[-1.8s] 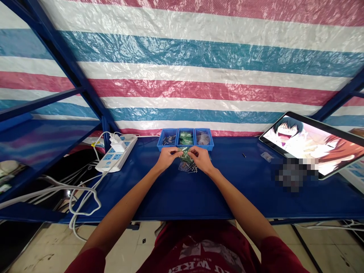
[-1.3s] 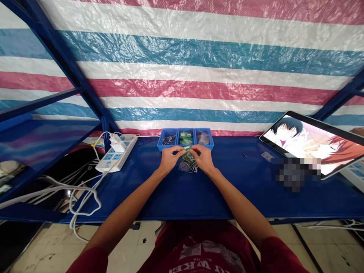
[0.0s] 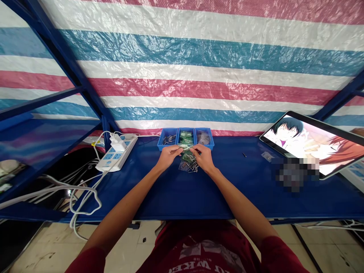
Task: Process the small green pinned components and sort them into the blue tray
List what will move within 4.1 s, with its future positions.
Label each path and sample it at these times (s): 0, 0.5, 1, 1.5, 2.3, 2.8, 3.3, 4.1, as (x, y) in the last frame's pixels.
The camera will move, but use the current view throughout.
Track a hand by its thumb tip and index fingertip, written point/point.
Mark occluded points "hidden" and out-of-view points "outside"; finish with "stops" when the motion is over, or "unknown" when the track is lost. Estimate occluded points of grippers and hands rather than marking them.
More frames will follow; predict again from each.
small green component in clear bag: (186, 151) (186, 152) (186, 154) (187, 151) (188, 140) hidden hidden hidden
left hand: (184, 148)/(181, 156) (184, 148)/(182, 156) (185, 151)/(183, 156) (184, 150)/(184, 152) (191, 145)/(190, 144) (187, 157)/(186, 158) (188, 171)/(187, 173) (182, 152)/(183, 154)
right hand: (190, 148)/(190, 154) (192, 147)/(188, 148) (191, 150)/(186, 148) (192, 148)/(191, 149) (199, 144)/(195, 144) (196, 154)/(195, 155) (195, 152)/(195, 154) (190, 151)/(188, 151)

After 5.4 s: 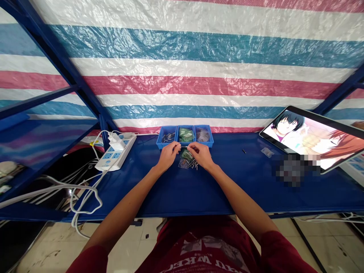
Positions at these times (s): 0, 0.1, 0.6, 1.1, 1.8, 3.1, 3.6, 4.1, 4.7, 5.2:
thin metal pin: (184, 147) (184, 147) (184, 145) (186, 145) (186, 146) (184, 146) (186, 147) (184, 147) (174, 138) hidden
left hand: (181, 145)/(181, 150) (180, 145)/(181, 149) (181, 145)/(181, 147) (184, 148)/(183, 146) (185, 149)/(185, 148) (183, 146)/(183, 146) (184, 149)/(184, 147) (183, 148)/(183, 145) (171, 140)/(172, 138) (175, 142)/(175, 139)

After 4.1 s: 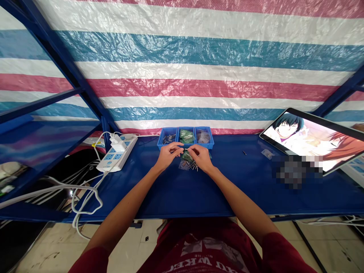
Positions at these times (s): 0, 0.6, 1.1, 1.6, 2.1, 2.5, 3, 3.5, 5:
thin metal pin: (184, 149) (175, 140) hidden hidden hidden hidden hidden hidden hidden
left hand: (183, 149)/(184, 146) (172, 141)/(173, 139) (176, 144)/(176, 140) (189, 163)/(189, 164) (184, 152)/(186, 154) (183, 148)/(184, 148) (183, 146)/(183, 152) (183, 147)/(183, 148) (183, 148)/(182, 144)
right hand: (188, 149)/(188, 153) (191, 146)/(188, 149) (193, 146)/(191, 149) (196, 144)/(193, 148) (191, 148)/(189, 149) (190, 148)/(188, 152) (189, 148)/(188, 150) (190, 148)/(188, 146) (190, 148)/(188, 146)

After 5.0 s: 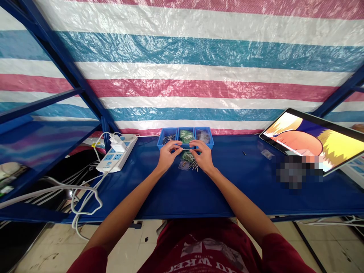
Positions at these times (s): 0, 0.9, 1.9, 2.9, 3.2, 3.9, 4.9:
left hand: (183, 148)/(182, 144) (183, 148)/(183, 145) (184, 150)/(185, 146) (183, 149)/(184, 146) (186, 151)/(185, 147) stops

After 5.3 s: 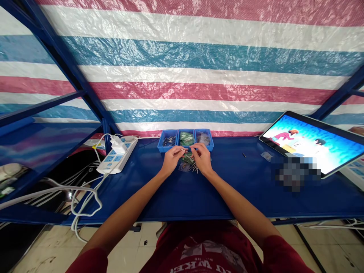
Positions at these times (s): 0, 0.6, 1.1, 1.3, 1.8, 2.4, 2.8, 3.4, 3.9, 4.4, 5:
right hand: (192, 148)/(189, 149) (189, 151)/(188, 153) (189, 151)/(188, 153) (191, 150)/(189, 150) (192, 149)/(189, 149) (187, 152)/(186, 155) (189, 149)/(188, 153) (193, 147)/(189, 151) (186, 153)/(185, 155) (191, 148)/(189, 155) (194, 149)/(192, 153)

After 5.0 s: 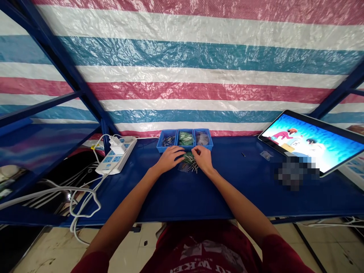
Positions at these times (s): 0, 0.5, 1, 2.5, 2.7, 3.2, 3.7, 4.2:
left hand: (184, 158)/(186, 155) (187, 159)/(189, 158) (190, 164)/(191, 156) (181, 150)/(184, 149) (180, 148)/(182, 152) (181, 148)/(182, 149) (183, 150)/(182, 150) (180, 147)/(183, 150)

